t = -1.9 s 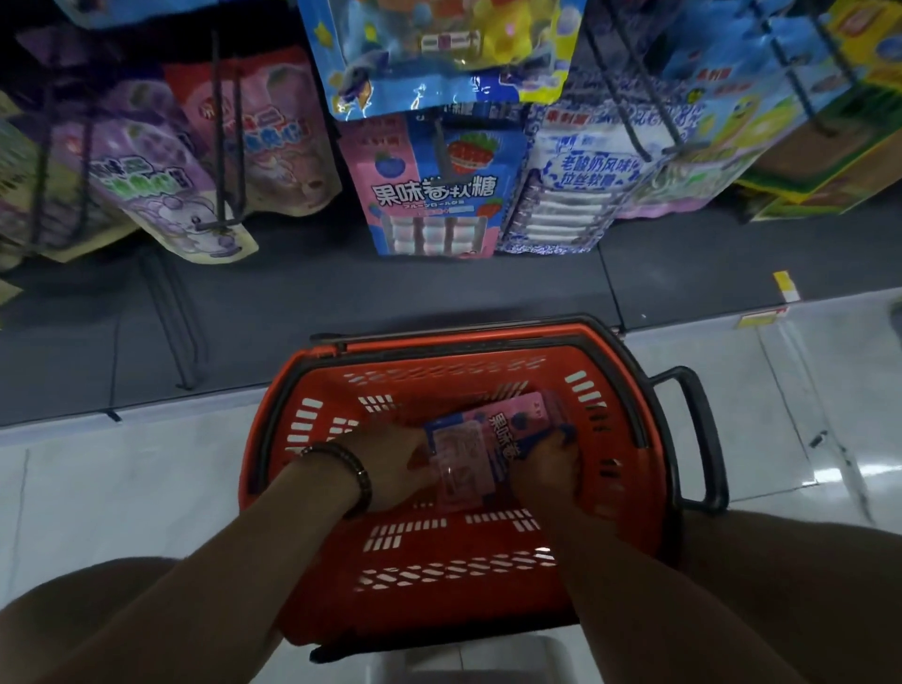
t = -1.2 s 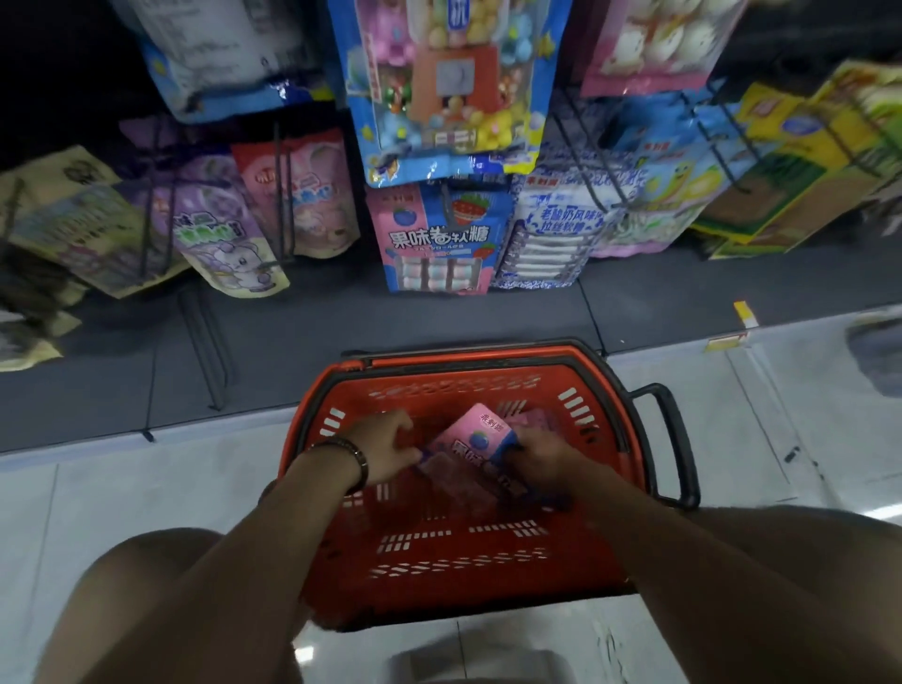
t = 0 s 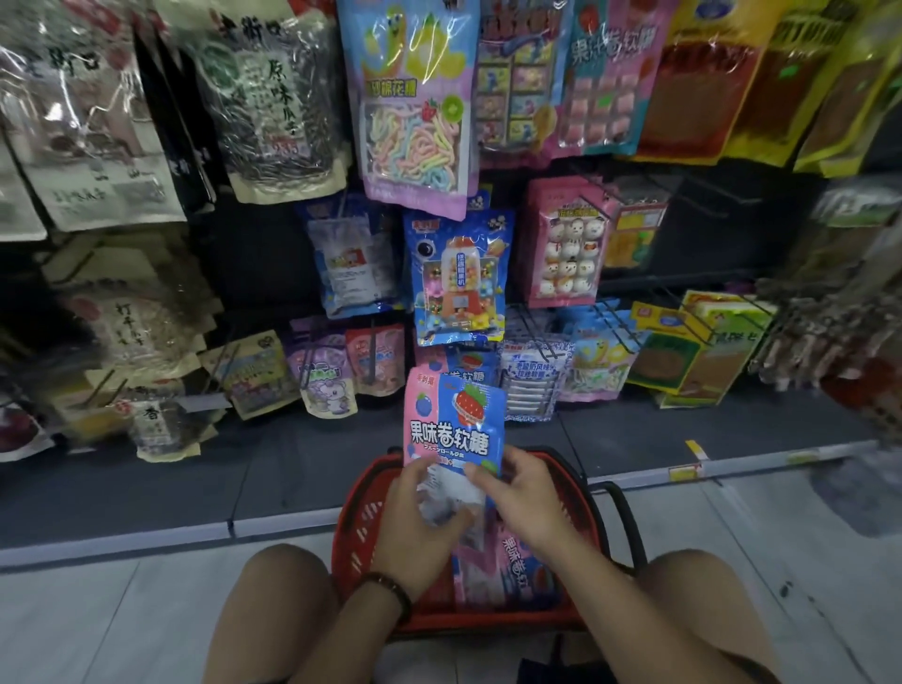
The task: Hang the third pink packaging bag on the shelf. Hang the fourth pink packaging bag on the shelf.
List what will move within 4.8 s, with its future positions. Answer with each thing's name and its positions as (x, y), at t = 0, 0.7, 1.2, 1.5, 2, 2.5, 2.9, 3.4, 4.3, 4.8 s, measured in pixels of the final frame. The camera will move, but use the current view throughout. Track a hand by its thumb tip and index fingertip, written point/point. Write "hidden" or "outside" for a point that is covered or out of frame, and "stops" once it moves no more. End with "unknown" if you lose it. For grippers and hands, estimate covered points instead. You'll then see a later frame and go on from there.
pink and blue fruit candy bag: (454, 451) (458, 444) (465, 407) (460, 406) (459, 388) (458, 384) stops
left hand: (477, 513)/(446, 465) (424, 437)/(428, 428) (439, 405)/(440, 404) (439, 392)/(448, 399) (432, 380)/(440, 387) (428, 380)/(437, 382) (427, 367)/(437, 374) (449, 433)/(450, 431) (466, 507)/(463, 508) (463, 513)/(460, 513)
right hand: (465, 470)/(466, 456) (496, 427)/(493, 419) (499, 394)/(498, 392) (494, 391)/(489, 395) (491, 367)/(484, 386) (491, 364)/(485, 385) (485, 365)/(486, 369) (499, 444)/(498, 443) (512, 552)/(548, 561) (503, 581)/(531, 579)

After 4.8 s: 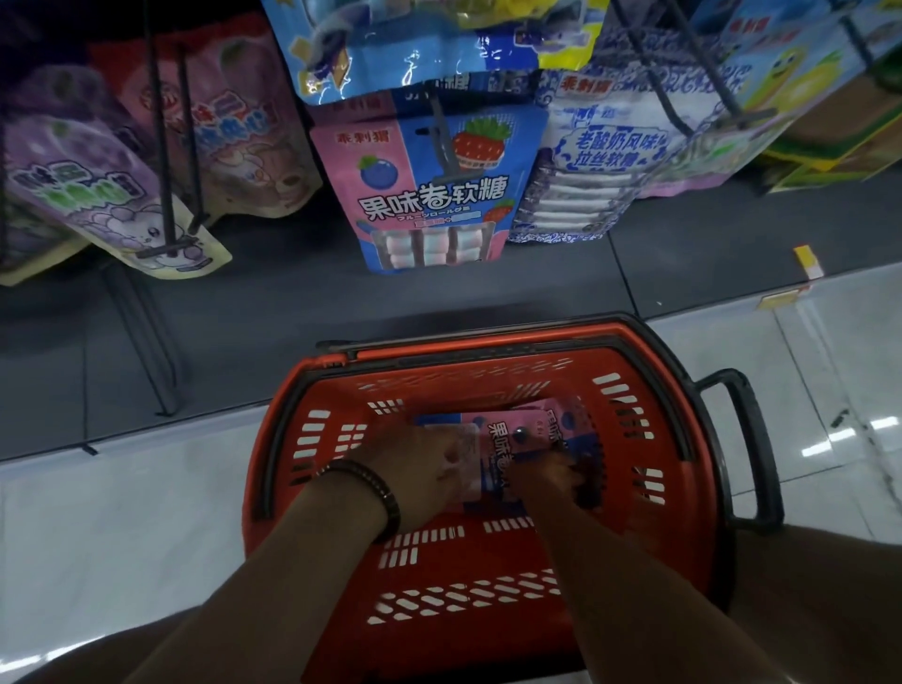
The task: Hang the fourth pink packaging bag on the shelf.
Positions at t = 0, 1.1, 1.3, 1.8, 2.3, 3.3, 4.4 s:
pink and blue fruit candy bag: (496, 457) (508, 590) (525, 647) outside (531, 627) (456, 254) (445, 206)
left hand: (468, 468)/(460, 452) (439, 622)/(449, 589) outside/(455, 664) outside (405, 636)/(424, 579) (379, 230)/(408, 240) (360, 174)/(390, 196)
right hand: (515, 471)/(549, 458) (590, 567)/(612, 504) (627, 622)/(609, 605) outside (718, 485)/(695, 499) (526, 204)/(520, 202) (514, 155)/(527, 189)

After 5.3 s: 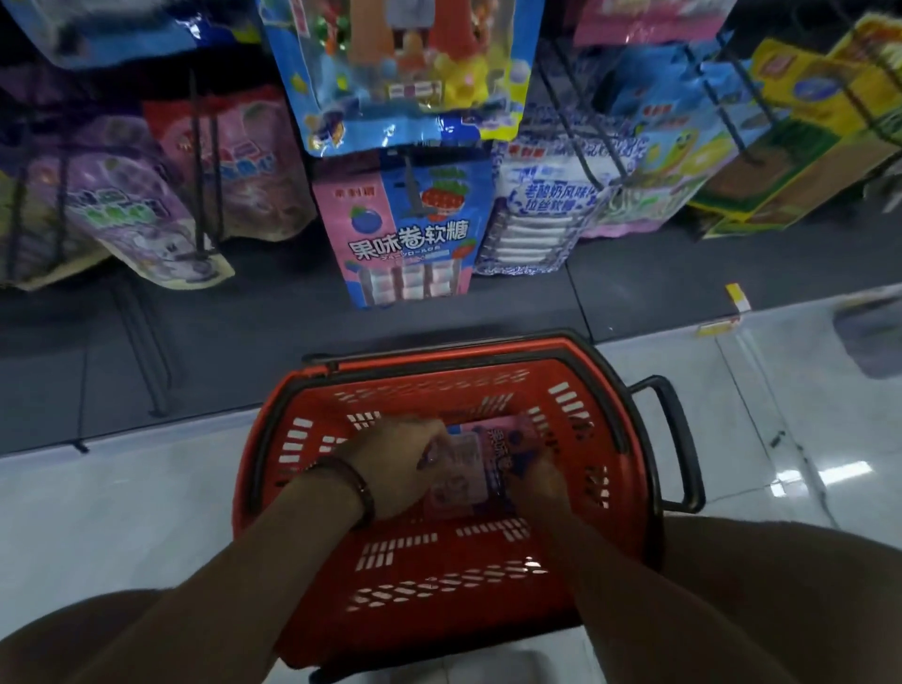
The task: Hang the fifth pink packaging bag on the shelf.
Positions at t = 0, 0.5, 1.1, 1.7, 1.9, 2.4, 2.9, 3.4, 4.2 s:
pink and blue fruit candy bag: (479, 464) (455, 468) (446, 465) (429, 418) (419, 389) (417, 356) (415, 271) (427, 275) (412, 260)
left hand: (447, 459)/(446, 448) (438, 459)/(432, 451) (420, 437)/(415, 434) (407, 440)/(417, 413) (390, 418)/(387, 385) (470, 448)/(410, 347) (380, 308)/(379, 273) (372, 271)/(381, 253) (349, 240)/(370, 240)
right hand: (509, 471)/(535, 456) (479, 482)/(491, 473) (483, 470)/(491, 463) (479, 398)/(496, 399) (494, 396)/(481, 370) (429, 411)/(426, 378) (490, 233)/(489, 224) (483, 246)/(481, 253) (460, 216)/(480, 248)

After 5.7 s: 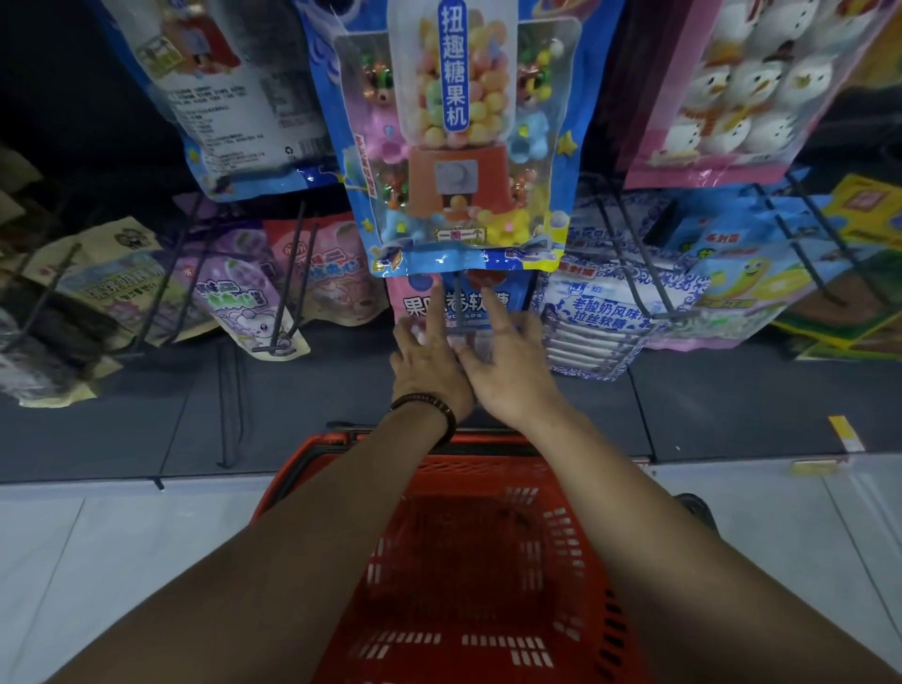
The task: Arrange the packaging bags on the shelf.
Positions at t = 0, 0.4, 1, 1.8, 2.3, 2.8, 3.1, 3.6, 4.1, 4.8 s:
pink and blue fruit candy bag: (459, 307) (462, 326) (463, 326) (463, 326) (463, 326) (463, 326) (463, 326) (463, 326) (463, 326) hidden
white and blue yogurt candy bag: (609, 316) (609, 316) (612, 306) (604, 295) (673, 270) (673, 270) (673, 270) (673, 270) (673, 270) hidden
blue gumball machine candy bag: (454, 92) (454, 92) (454, 92) (454, 92) (454, 92) (450, 68) (458, 58) (470, 77) (477, 149) (477, 149)
left hand: (464, 351)/(436, 281) (498, 386)/(454, 334) (597, 373)/(590, 272) (598, 381)/(575, 325) (540, 390)/(562, 349) (467, 227)/(425, 19) (459, 188)/outside (448, 244)/(415, 55) unknown
right hand: (456, 338)/(483, 282) (509, 359)/(518, 338) (628, 329)/(646, 278) (603, 348)/(607, 322) (585, 370)/(600, 307) (472, 216)/(498, 9) (485, 149)/outside (517, 198)/(502, 18) unknown

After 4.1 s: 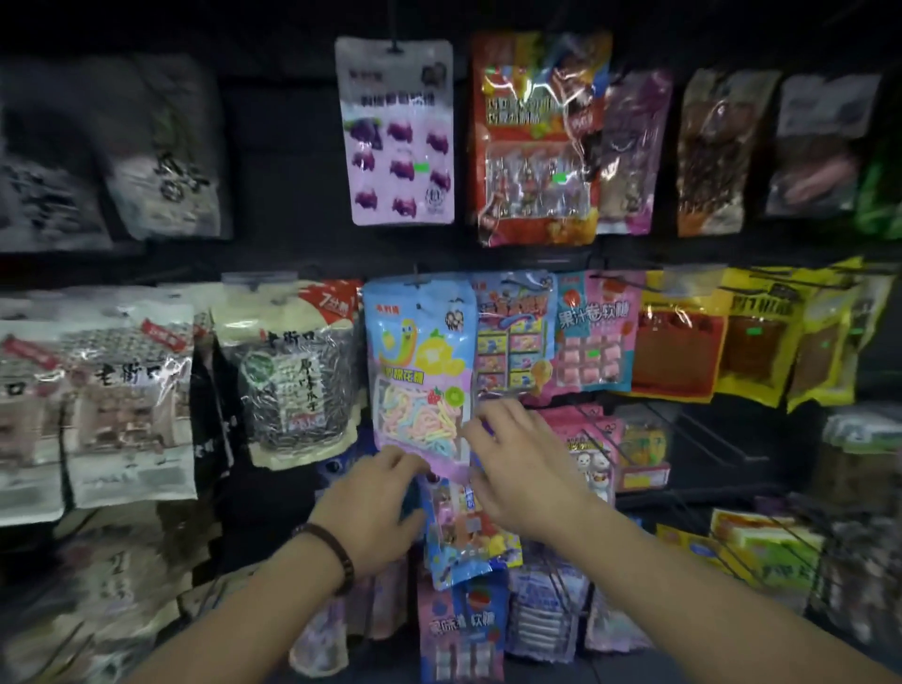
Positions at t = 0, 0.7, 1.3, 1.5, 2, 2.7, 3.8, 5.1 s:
blue and lilac marshmallow bag: (420, 374) (421, 374) (421, 360) (422, 365) (430, 368) (421, 355) stops
cream-edged sunflower seed bag: (293, 375) (293, 375) (293, 375) (293, 375) (293, 375) (293, 375) (305, 358) (289, 360)
white illustrated seed bag: (130, 402) (130, 402) (130, 402) (130, 402) (130, 402) (130, 402) (130, 402) (141, 384)
left hand: (427, 506)/(429, 462) (411, 438)/(422, 351) (417, 391)/(393, 327) (416, 388)/(354, 336) (406, 383)/(387, 365) (385, 403)/(375, 371) (322, 402)/(283, 334) (175, 467)/(122, 366)
right hand: (474, 470)/(470, 434) (447, 416)/(452, 349) (436, 387)/(453, 335) (443, 371)/(480, 346) (464, 355)/(482, 340) (422, 376)/(441, 361) (313, 385)/(316, 327) (155, 459)/(154, 362)

